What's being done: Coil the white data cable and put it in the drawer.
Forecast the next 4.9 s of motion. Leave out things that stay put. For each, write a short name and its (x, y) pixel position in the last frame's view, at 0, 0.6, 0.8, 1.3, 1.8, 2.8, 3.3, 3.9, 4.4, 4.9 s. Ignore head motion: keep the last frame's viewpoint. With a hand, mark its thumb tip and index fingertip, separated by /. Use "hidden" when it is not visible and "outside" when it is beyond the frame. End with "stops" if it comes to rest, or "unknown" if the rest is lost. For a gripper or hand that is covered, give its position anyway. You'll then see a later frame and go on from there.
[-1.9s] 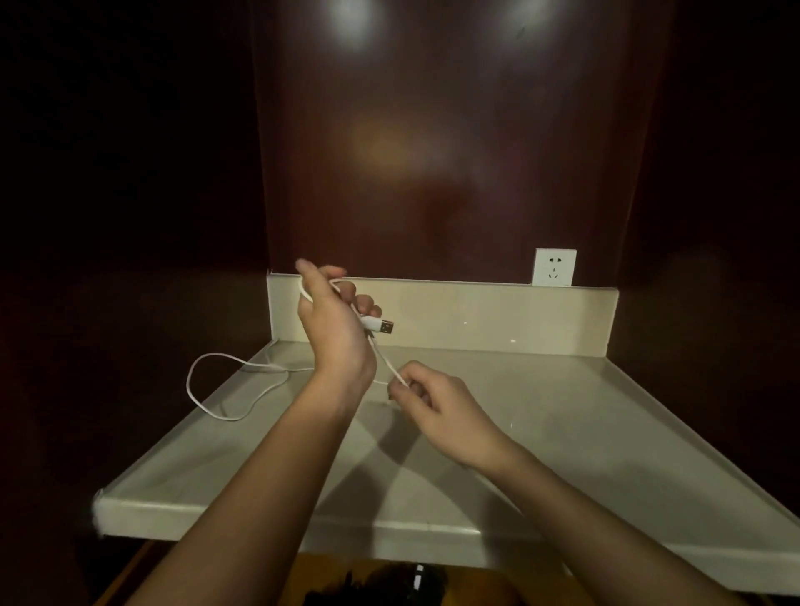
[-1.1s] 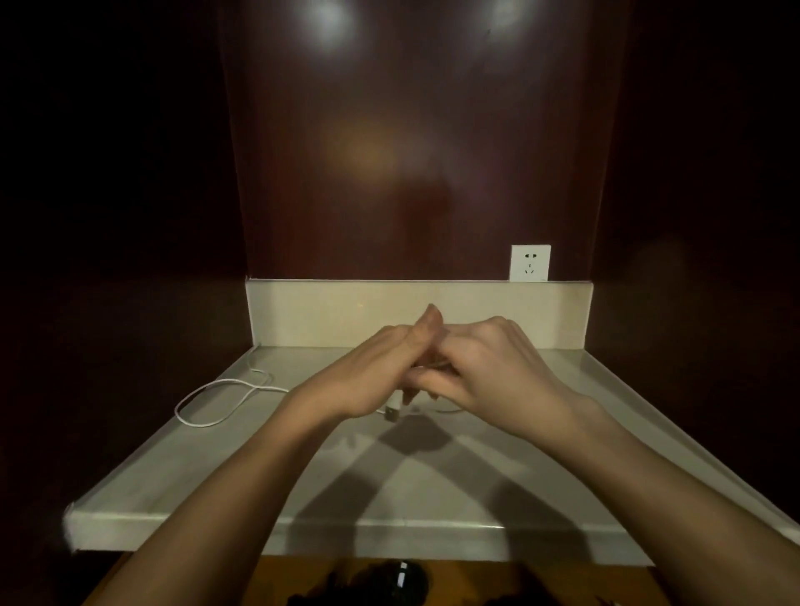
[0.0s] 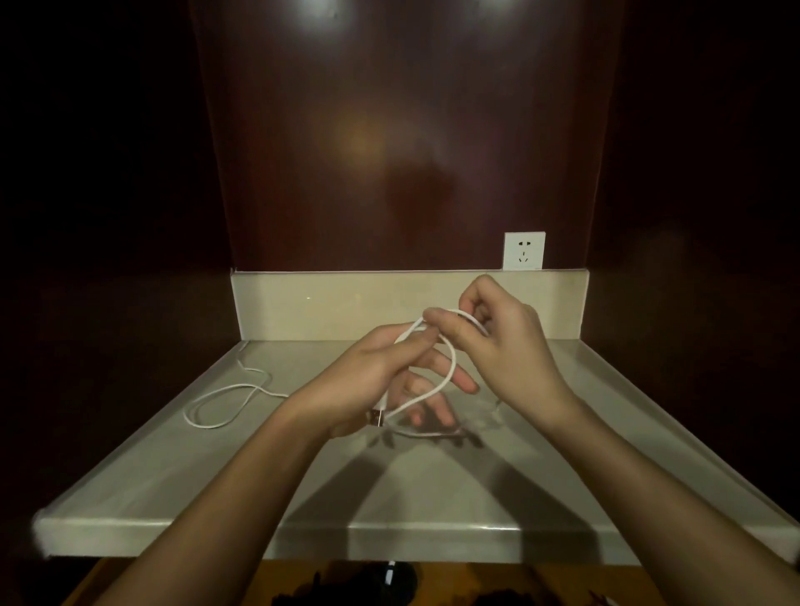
white USB data cable: (444, 362) (408, 339) (395, 345) (398, 416) (431, 383) (420, 343) (360, 338) (356, 298) (397, 397) (392, 372)
left hand: (438, 326)/(467, 342) (371, 287)/(404, 280) (356, 270)/(375, 257) (420, 302)/(439, 291) (471, 407)/(465, 414) (393, 288)/(440, 293) (317, 276)/(344, 267) (375, 266)/(374, 254) (446, 433)/(420, 429) (400, 349)/(432, 333)
right hand: (431, 307)/(461, 321) (420, 368)/(410, 385) (399, 405)/(394, 420) (397, 423)/(403, 427) (446, 395)/(457, 389) (450, 340)/(440, 367) (381, 402)/(375, 436) (361, 428)/(361, 433) (386, 383)/(429, 378) (426, 320)/(451, 334)

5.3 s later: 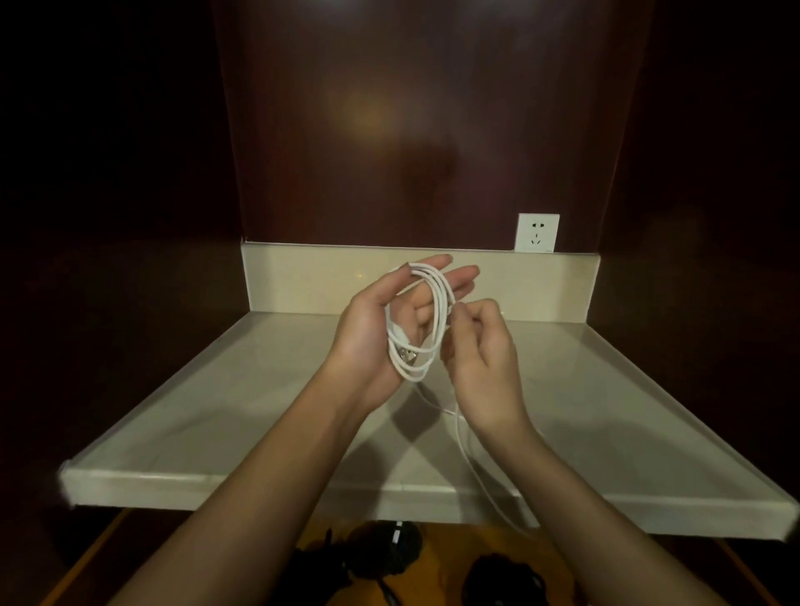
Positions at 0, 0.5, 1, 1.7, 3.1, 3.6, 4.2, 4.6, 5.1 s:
white USB data cable: (422, 325) (390, 328) (402, 394) (448, 365) (447, 311) (437, 324) (456, 390) (450, 320) (422, 312)
left hand: (424, 268)/(458, 261) (329, 241)/(362, 240) (443, 260)/(455, 283) (448, 411)/(473, 404) (415, 260)/(416, 297) (437, 293)/(412, 315) (464, 332)/(422, 370) (425, 269)/(422, 325) (412, 278)/(395, 316)
right hand: (455, 305)/(446, 325) (394, 376)/(393, 396) (389, 395)/(395, 401) (441, 370)/(447, 355) (461, 313)/(451, 325) (429, 390)/(435, 396) (460, 329)/(482, 330) (448, 341)/(431, 363) (413, 396)/(430, 413)

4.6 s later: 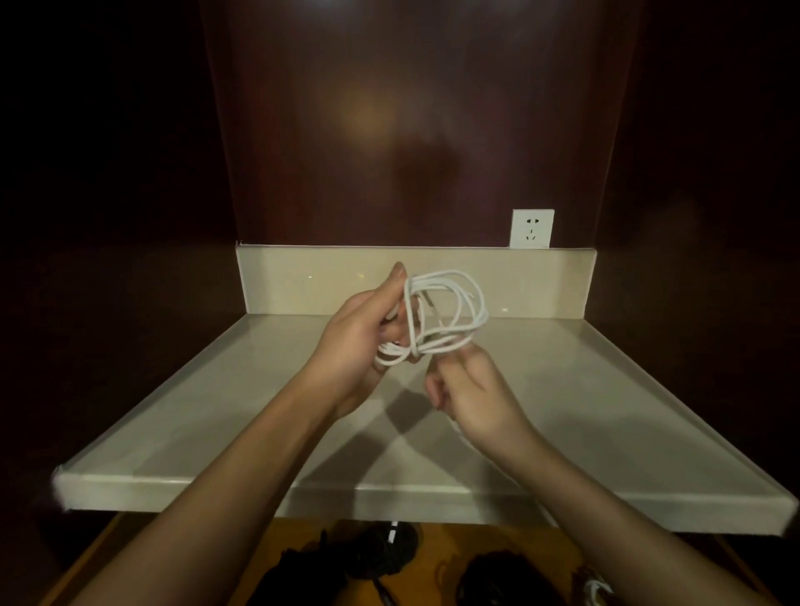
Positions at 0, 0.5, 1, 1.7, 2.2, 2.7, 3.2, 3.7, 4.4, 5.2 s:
white USB data cable: (434, 319) (405, 312) (431, 400) (408, 320) (428, 332) (445, 339) (449, 328) (435, 331) (467, 327) (433, 387)
left hand: (406, 268)/(402, 325) (394, 277)/(380, 316) (433, 312)/(407, 383) (371, 288)/(383, 330) (405, 324)/(400, 337) (410, 332)/(441, 358) (427, 338)/(441, 369) (406, 330)/(410, 317) (434, 339)/(463, 341) (439, 392)/(443, 389)
right hand: (433, 340)/(416, 363) (396, 396)/(415, 413) (423, 342)/(451, 350) (427, 394)/(419, 382) (474, 356)/(436, 362) (512, 316)/(468, 353) (482, 324)/(458, 387) (458, 334)/(448, 392) (451, 329)/(428, 370) (442, 353)/(466, 372)

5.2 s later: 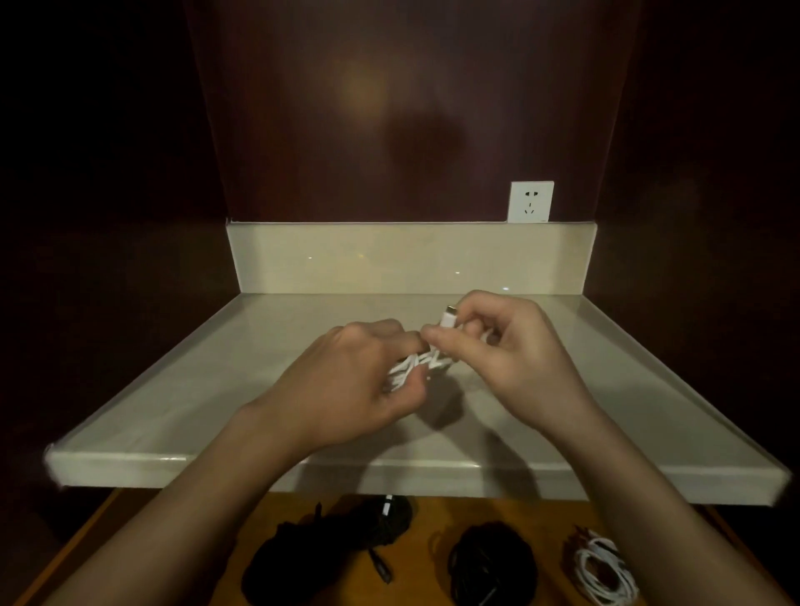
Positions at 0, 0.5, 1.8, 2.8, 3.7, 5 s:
white USB data cable: (420, 362) (426, 376) (371, 324) (362, 343) (369, 330) (345, 324)
left hand: (426, 367)/(431, 364) (423, 352)/(422, 360) (424, 328)/(432, 314) (383, 298)/(396, 314) (401, 329)/(385, 279) (340, 301)/(363, 312)
right hand: (428, 327)/(454, 346) (453, 290)/(447, 324) (434, 304)/(421, 313) (409, 323)/(398, 350) (390, 332)/(368, 345) (402, 349)/(396, 322)

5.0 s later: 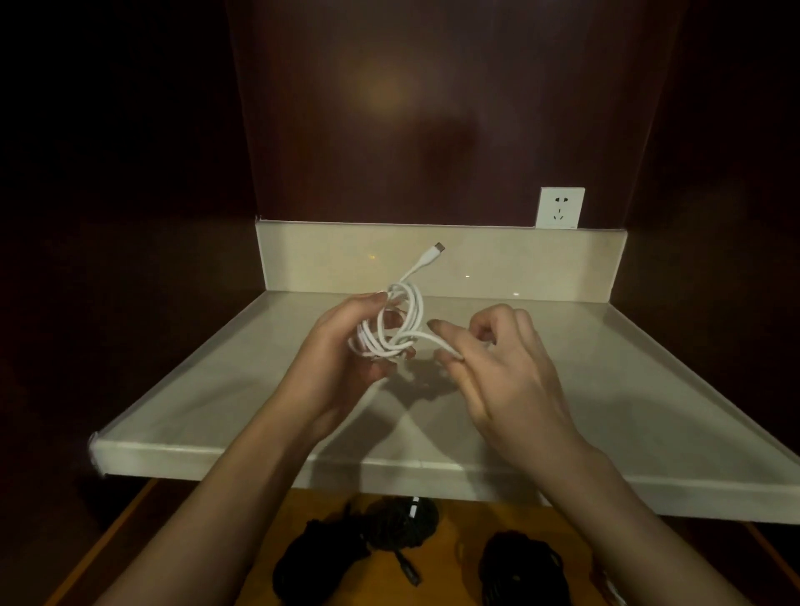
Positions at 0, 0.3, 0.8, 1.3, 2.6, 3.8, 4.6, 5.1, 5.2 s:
white USB data cable: (394, 325) (405, 335) (391, 319) (389, 317) (387, 323) (385, 312) (394, 320) (420, 329) (426, 332)
left hand: (393, 302)/(413, 314) (391, 311)/(423, 326) (422, 299)/(419, 276) (404, 290)/(425, 303) (412, 317)/(437, 301) (369, 263)/(407, 286) (369, 272)/(411, 286) (391, 277)/(425, 275) (400, 284)/(413, 274)
right hand: (450, 352)/(441, 324) (430, 333)/(427, 316) (429, 324)/(422, 270) (447, 306)/(441, 295) (406, 310)/(403, 309) (414, 328)/(419, 333) (425, 333)/(426, 362) (441, 333)/(425, 340) (448, 332)/(432, 338)

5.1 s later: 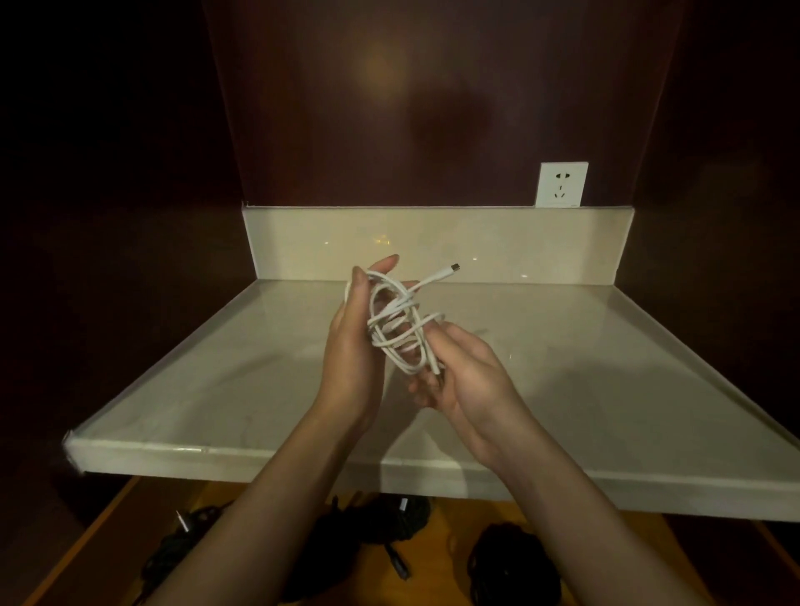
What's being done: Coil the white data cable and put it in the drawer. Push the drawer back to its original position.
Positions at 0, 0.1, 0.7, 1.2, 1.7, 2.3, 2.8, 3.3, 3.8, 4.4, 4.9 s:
white USB data cable: (398, 321) (404, 324) (425, 339) (422, 348) (414, 338) (425, 355) (458, 382) (542, 500) outside outside outside
left hand: (363, 265)/(403, 262) (373, 272)/(391, 261) (438, 327)/(426, 318) (449, 355)/(442, 318) (410, 322)/(416, 311) (416, 340)/(409, 329) (455, 363)/(452, 330) (532, 485)/(514, 492) outside outside outside
right hand: (420, 325)/(403, 333) (429, 323)/(411, 330) (461, 333)/(470, 333) (463, 341)/(474, 340) (471, 334)/(455, 328) (457, 346)/(455, 341) (496, 365)/(487, 355) (587, 479)/(572, 478) outside outside outside

